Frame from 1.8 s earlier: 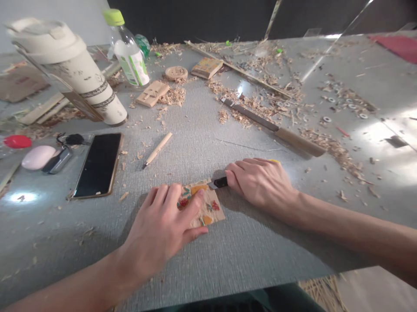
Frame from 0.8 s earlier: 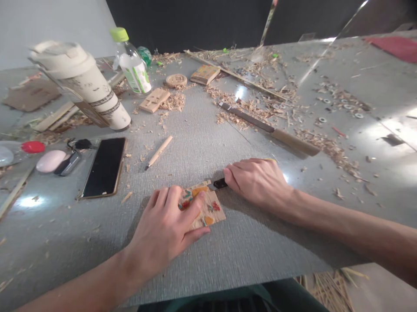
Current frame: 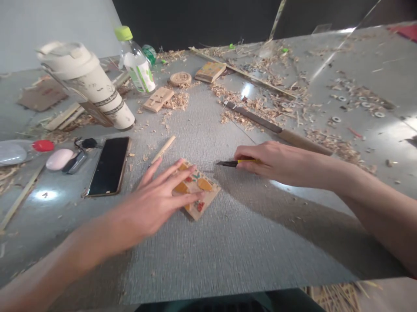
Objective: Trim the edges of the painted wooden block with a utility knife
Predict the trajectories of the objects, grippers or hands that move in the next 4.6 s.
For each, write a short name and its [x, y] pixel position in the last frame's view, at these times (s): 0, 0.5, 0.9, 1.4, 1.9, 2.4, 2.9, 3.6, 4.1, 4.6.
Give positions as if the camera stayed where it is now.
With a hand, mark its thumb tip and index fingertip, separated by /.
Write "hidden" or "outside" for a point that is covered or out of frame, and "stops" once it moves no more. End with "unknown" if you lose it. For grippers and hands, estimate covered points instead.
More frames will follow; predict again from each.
painted wooden block: [194, 188] [191, 182] [191, 181] stops
yellow and black utility knife: [245, 163] [235, 178] [234, 180] [239, 181] [236, 178] [235, 177] [234, 176] [236, 177] [233, 177] [237, 177]
left hand: [180, 200]/[205, 199] [194, 202]/[199, 169] [203, 202]/[200, 168] [202, 200]/[199, 168] stops
right hand: [237, 166]/[243, 170] [217, 171]/[231, 179] [211, 175]/[228, 181] [215, 178]/[240, 187] [212, 173]/[233, 184] [211, 169]/[232, 181] [213, 167]/[231, 181] [214, 165]/[233, 179] [211, 174]/[231, 183] [212, 169]/[228, 181]

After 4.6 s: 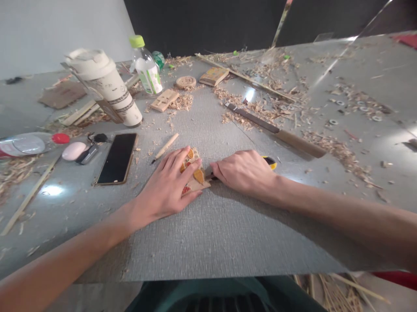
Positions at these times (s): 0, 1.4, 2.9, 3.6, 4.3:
yellow and black utility knife: [235, 172] [234, 167] [230, 188] [231, 187] [226, 181]
left hand: [200, 190]/[199, 164] [202, 203]/[208, 171] [187, 201]/[198, 156] [190, 203]/[197, 156] [189, 203]/[195, 153]
right hand: [211, 164]/[227, 177] [216, 168]/[228, 174] [221, 195]/[224, 198] [222, 193]/[223, 201] [222, 189]/[217, 188]

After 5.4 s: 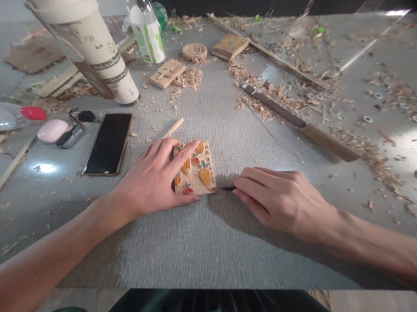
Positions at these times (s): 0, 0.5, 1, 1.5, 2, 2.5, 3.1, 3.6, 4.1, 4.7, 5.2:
yellow and black utility knife: [253, 187] [253, 183] [255, 182] [254, 182] [252, 190] [249, 184] [248, 180] [250, 176] [252, 176] [251, 182] [252, 187]
right hand: [239, 190]/[241, 195] [239, 185]/[241, 190] [240, 184]/[242, 189] [240, 183]/[241, 188] [241, 194]/[238, 197] [240, 191]/[237, 190] [239, 186]/[236, 190] [238, 182]/[235, 185] [244, 179]/[240, 180] [240, 183]/[241, 185] [241, 191]/[241, 195]

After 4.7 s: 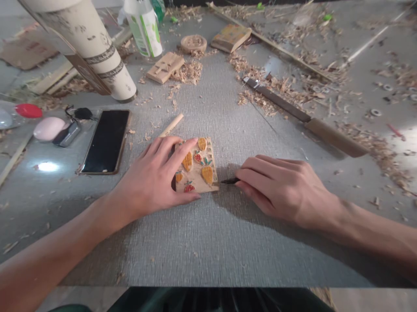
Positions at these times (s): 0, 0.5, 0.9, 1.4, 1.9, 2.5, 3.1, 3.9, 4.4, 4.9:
painted wooden block: [196, 165] [193, 163] [193, 163] [197, 162] [202, 166] [202, 166] [202, 166] [207, 171] [207, 171] [198, 163]
yellow and black utility knife: [253, 179] [254, 184] [251, 178] [255, 174] [251, 178] [249, 182] [249, 181] [250, 185] [259, 183] [264, 201]
left hand: [200, 194]/[198, 140] [203, 189]/[192, 139] [205, 190]/[192, 139] [201, 189]/[198, 139] [200, 195]/[208, 142] [207, 196]/[209, 136] [206, 195]/[209, 136] [209, 198]/[215, 142] [210, 202]/[214, 141] [199, 187]/[205, 129]
right hand: [241, 180]/[242, 182] [243, 189]/[243, 192] [239, 179]/[244, 184] [246, 175]/[243, 178] [239, 181]/[241, 184] [238, 182]/[242, 194] [237, 181]/[241, 190] [230, 184]/[262, 188] [239, 186]/[256, 197] [244, 213]/[243, 203]

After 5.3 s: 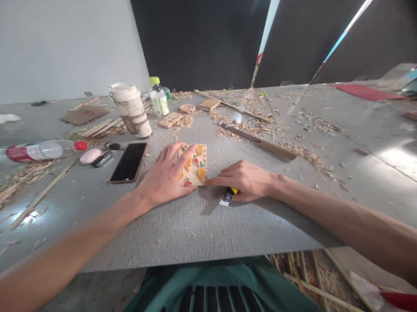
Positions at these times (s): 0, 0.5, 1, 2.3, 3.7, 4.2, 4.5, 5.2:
painted wooden block: [193, 166] [192, 162] [181, 152] [187, 156] [178, 196] [160, 198] [163, 196] [155, 197]
yellow and black utility knife: [233, 190] [232, 192] [238, 170] [236, 178] [238, 178] [224, 186] [221, 186] [242, 163]
left hand: [194, 186]/[197, 145] [194, 184]/[194, 142] [197, 174]/[175, 127] [200, 182]/[182, 134] [200, 196]/[197, 192] [183, 191]/[178, 190] [187, 193]/[182, 190] [183, 189]/[177, 186]
right hand: [223, 196]/[206, 185] [219, 196]/[217, 198] [216, 170]/[231, 174] [220, 174]/[241, 183] [212, 185]/[211, 190] [215, 189]/[223, 192] [211, 187]/[221, 190] [235, 147]/[248, 167]

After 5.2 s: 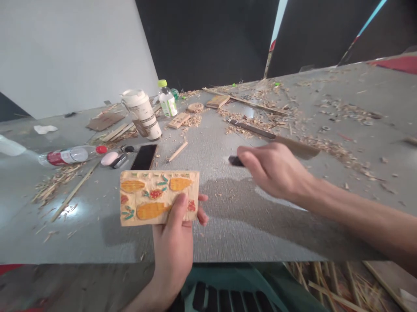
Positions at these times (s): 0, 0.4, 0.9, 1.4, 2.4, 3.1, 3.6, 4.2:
painted wooden block: [160, 198] [173, 199] [174, 219] [165, 194] [170, 209] [171, 152] [180, 166] [180, 165]
yellow and black utility knife: [249, 162] [232, 185] [251, 128] [240, 187] [240, 131] [236, 155] [232, 194] [231, 194]
left hand: [187, 190]/[182, 187] [198, 194]/[196, 191] [200, 212]/[200, 216] [191, 188]/[184, 182] [204, 213]/[208, 221] [183, 161]/[187, 143] [189, 174]/[193, 166] [187, 170]/[192, 158]
right hand: [240, 146]/[257, 167] [218, 173]/[234, 186] [242, 115]/[251, 142] [226, 174]/[242, 190] [236, 111]/[246, 130] [217, 157]/[227, 157] [223, 185]/[206, 184] [222, 187]/[202, 184]

